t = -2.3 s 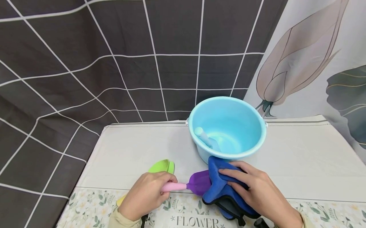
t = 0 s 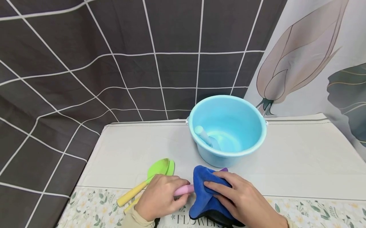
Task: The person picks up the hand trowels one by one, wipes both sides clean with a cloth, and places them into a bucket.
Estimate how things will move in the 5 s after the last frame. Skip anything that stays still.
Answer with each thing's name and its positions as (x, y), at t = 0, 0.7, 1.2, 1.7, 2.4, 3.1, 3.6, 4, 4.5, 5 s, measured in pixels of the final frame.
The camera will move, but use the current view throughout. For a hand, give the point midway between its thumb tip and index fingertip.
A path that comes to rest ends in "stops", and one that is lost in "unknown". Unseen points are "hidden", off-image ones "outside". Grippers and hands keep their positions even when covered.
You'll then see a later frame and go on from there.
blue cloth with black edging: (210, 196) (208, 194) (204, 194) (209, 195) (220, 193) (224, 192) (226, 192) (227, 192) (226, 192) (220, 194)
left hand: (191, 193) (192, 193) (187, 195) (192, 197) (193, 196) (185, 199) (186, 198) (181, 198) (182, 193) (186, 192)
right hand: (211, 194) (210, 189) (203, 192) (210, 189) (220, 185) (225, 184) (228, 184) (230, 183) (229, 185) (222, 191)

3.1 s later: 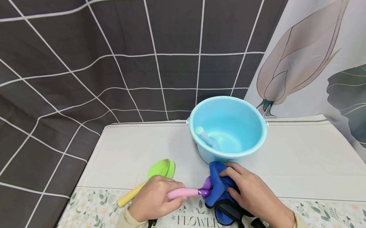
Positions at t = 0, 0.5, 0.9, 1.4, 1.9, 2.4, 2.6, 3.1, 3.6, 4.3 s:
purple trowel with pink handle: (197, 192) (195, 193) (193, 191) (194, 190) (196, 190) (196, 190) (194, 190) (190, 192) stops
blue cloth with black edging: (225, 193) (226, 193) (228, 193) (226, 193) (220, 195) (215, 197) (213, 197) stops
left hand: (185, 200) (187, 199) (181, 199) (183, 194) (186, 193) (187, 194) (188, 194) (190, 195) (191, 195) (191, 197)
right hand: (226, 185) (228, 184) (230, 184) (229, 186) (222, 191) (215, 197) (212, 197) (210, 200) (208, 200) (210, 196)

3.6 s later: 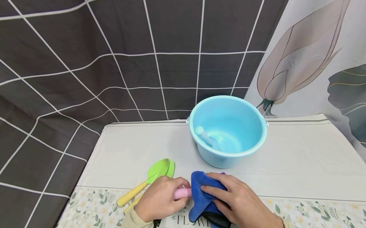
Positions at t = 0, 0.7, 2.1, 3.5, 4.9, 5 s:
purple trowel with pink handle: (189, 193) (191, 193) (197, 194) (194, 194) (172, 183) (168, 183)
blue cloth with black edging: (208, 199) (210, 198) (216, 198) (224, 197) stops
left hand: (191, 195) (191, 197) (191, 197) (184, 198) (161, 188) (156, 187)
right hand: (208, 199) (210, 196) (215, 192) (224, 186) stops

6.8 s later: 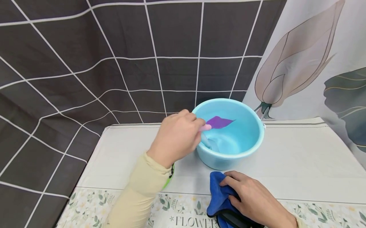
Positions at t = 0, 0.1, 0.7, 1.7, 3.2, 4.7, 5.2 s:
purple trowel with pink handle: (209, 126) (211, 129) (219, 139) (215, 147) (210, 145) stops
left hand: (204, 127) (207, 129) (220, 138) (219, 144) (154, 145) (135, 200) (134, 198)
right hand: (226, 194) (226, 194) (225, 194) (226, 194) (229, 189) (232, 187) (232, 187)

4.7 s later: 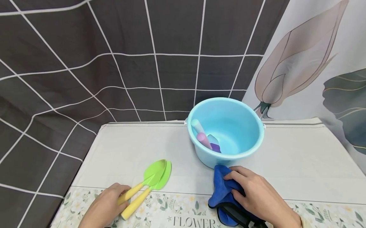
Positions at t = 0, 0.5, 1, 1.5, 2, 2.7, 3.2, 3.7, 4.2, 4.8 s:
blue cloth with black edging: (227, 196) (227, 195) (227, 195) (227, 194) (226, 192) (224, 191) (219, 195) (216, 198) (213, 197) (211, 198)
green trowel with yellow handle: (143, 184) (143, 183) (142, 182) (142, 176) (148, 173) (163, 180) (179, 180) (193, 182) stops
left hand: (132, 200) (131, 198) (130, 193) (130, 189) (136, 184) (153, 187) (168, 186) (184, 188) (190, 189) (192, 189)
right hand: (231, 187) (231, 187) (231, 187) (230, 185) (230, 183) (226, 185) (222, 190) (216, 194) (214, 193) (211, 193)

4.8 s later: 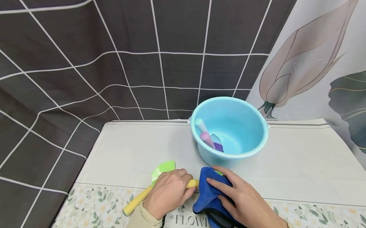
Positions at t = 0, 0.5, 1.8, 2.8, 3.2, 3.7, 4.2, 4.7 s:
blue cloth with black edging: (213, 197) (213, 198) (216, 195) (219, 193) (220, 193) (221, 193) stops
left hand: (195, 188) (196, 188) (194, 185) (190, 183) (188, 183) (186, 182) stops
right hand: (214, 192) (213, 192) (216, 187) (221, 183) (222, 183) (223, 183) stops

